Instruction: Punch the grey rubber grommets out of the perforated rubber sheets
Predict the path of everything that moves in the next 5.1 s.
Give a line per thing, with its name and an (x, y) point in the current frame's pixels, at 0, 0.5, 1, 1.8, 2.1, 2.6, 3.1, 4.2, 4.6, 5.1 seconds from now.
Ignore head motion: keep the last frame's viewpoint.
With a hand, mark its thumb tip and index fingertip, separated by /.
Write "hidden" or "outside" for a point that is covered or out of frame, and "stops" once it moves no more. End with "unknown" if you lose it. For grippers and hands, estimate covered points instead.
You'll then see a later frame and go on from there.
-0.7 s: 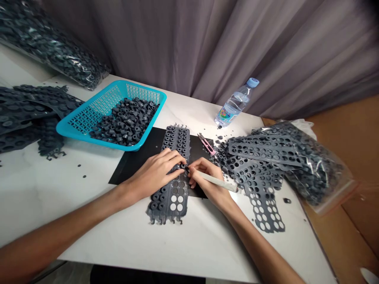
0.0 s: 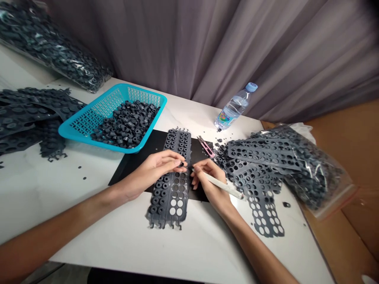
white pen-shaped craft knife: (219, 184) (216, 186) (212, 190) (211, 191) (211, 191) (215, 186) (214, 179) (220, 180) (217, 180) (217, 181)
grey rubber grommet: (181, 164) (183, 164) (185, 169) (186, 172) (184, 164) hidden hidden hidden hidden hidden
grey rubber grommet: hidden hidden hidden hidden hidden hidden hidden (182, 159) (185, 167) (186, 167)
left hand: (182, 160)/(184, 161) (181, 158)/(186, 160) (185, 163)/(191, 166) (186, 165)/(191, 169) (185, 157)/(189, 160) (159, 139)/(163, 137) (184, 170)/(186, 162) (182, 155)/(185, 155) (185, 162)/(193, 164) (185, 163)/(194, 164)

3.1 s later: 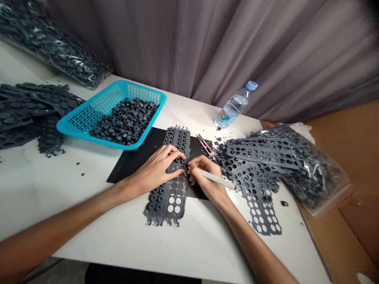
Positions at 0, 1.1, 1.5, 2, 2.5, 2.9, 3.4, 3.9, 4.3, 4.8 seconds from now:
grey rubber grommet: hidden (180, 157) (183, 165) (184, 165) hidden hidden hidden hidden hidden hidden
left hand: (183, 168)/(185, 160) (180, 153)/(184, 153) (184, 160)/(192, 162) (183, 161)/(193, 162) (136, 113)/(138, 108) (177, 162)/(181, 160) (157, 150)/(170, 137) (140, 129)/(149, 121) (178, 165)/(182, 162) (179, 167)/(184, 161)
right hand: (191, 166)/(191, 167) (196, 160)/(195, 163) (195, 160)/(194, 165) (194, 163)/(194, 165) (194, 161)/(193, 164) (192, 162)/(191, 164) (188, 164)/(187, 167) (189, 163)/(188, 167) (192, 161)/(193, 164) (187, 165)/(189, 167)

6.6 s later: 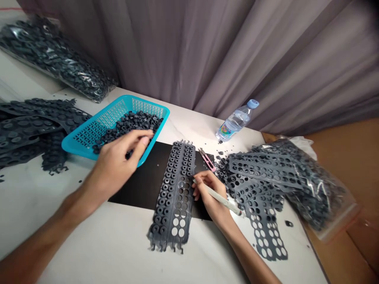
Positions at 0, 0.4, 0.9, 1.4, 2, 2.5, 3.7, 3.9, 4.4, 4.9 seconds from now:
white pen-shaped craft knife: (218, 197) (220, 187) (218, 188) (218, 188) (217, 191) (223, 191) (210, 229) (207, 224) (224, 232) (228, 203)
grey rubber grommet: hidden hidden hidden hidden hidden (184, 177) (192, 186) (193, 187) (194, 186) (191, 189)
left hand: (152, 142)/(155, 137) (186, 171)/(188, 170) (189, 179)/(191, 175) (191, 179)/(192, 174) (189, 154)/(190, 155) (186, 170)/(194, 175) (193, 182)/(203, 180) (192, 181)/(200, 179) (195, 184)/(201, 182) (194, 184)/(202, 185)
right hand: (198, 176)/(197, 178) (199, 177)/(199, 177) (198, 178)/(198, 179) (198, 178)/(197, 179) (197, 180)/(198, 182) (201, 173)/(200, 175) (195, 191)/(196, 183) (196, 190)/(193, 184) (202, 188)/(196, 188) (214, 175)/(213, 179)

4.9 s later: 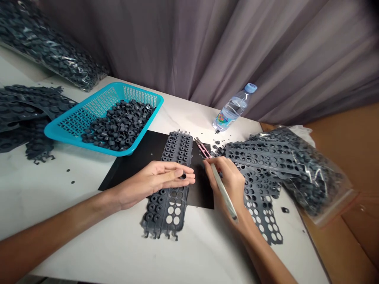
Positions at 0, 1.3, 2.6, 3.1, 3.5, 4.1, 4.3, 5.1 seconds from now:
white pen-shaped craft knife: (223, 189) (197, 240) (209, 176) (207, 177) (211, 177) stops
left hand: (186, 170)/(195, 172) (166, 154)/(176, 149) (179, 165)/(183, 162) (179, 166)/(181, 165) (178, 151)/(179, 153) (181, 162)/(187, 165) (181, 163)/(188, 166) (183, 162)/(191, 167)
right hand: (208, 162)/(208, 167) (177, 190)/(173, 189) (188, 166)/(188, 169) (187, 166)/(188, 171) (190, 163)/(190, 166) stops

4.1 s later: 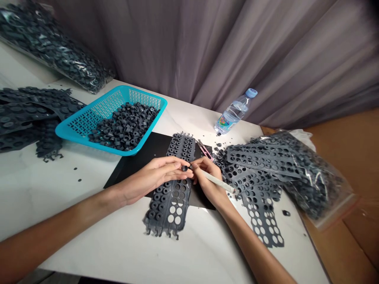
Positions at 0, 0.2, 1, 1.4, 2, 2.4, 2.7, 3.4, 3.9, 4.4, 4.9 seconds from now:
left hand: (184, 162)/(189, 166) (185, 164)/(191, 167) (186, 163)/(193, 168) (186, 161)/(194, 167) (151, 132)/(155, 122) (185, 164)/(189, 161) (185, 166)/(190, 159) (189, 163)/(191, 161) (191, 162)/(192, 161) (189, 155)/(192, 158) (187, 160)/(187, 162)

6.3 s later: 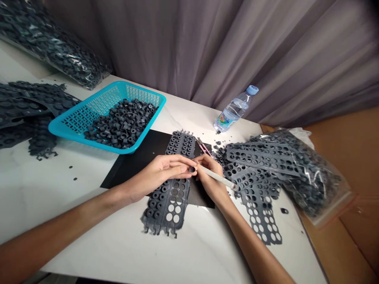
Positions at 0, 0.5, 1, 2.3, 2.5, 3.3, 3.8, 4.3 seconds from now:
white pen-shaped craft knife: (217, 177) (214, 175) (216, 176) (209, 181) (209, 180) (207, 178) (208, 178) (211, 179)
grey perforated rubber sheet with grommets: (172, 182) (172, 182) (172, 182) (170, 191) stops
left hand: (191, 167)/(199, 165) (181, 141)/(180, 139) (176, 148)/(175, 149) (178, 166)/(181, 162) (178, 167)/(181, 162) (182, 164)/(184, 162) (183, 149)/(182, 150) (184, 155)/(191, 161)
right hand: (194, 161)/(194, 166) (194, 162)/(194, 165) (195, 160)/(194, 164) (188, 166)/(187, 170) (187, 166)/(186, 169) (187, 167)/(187, 171) (188, 168)/(188, 171) (189, 162)/(189, 162)

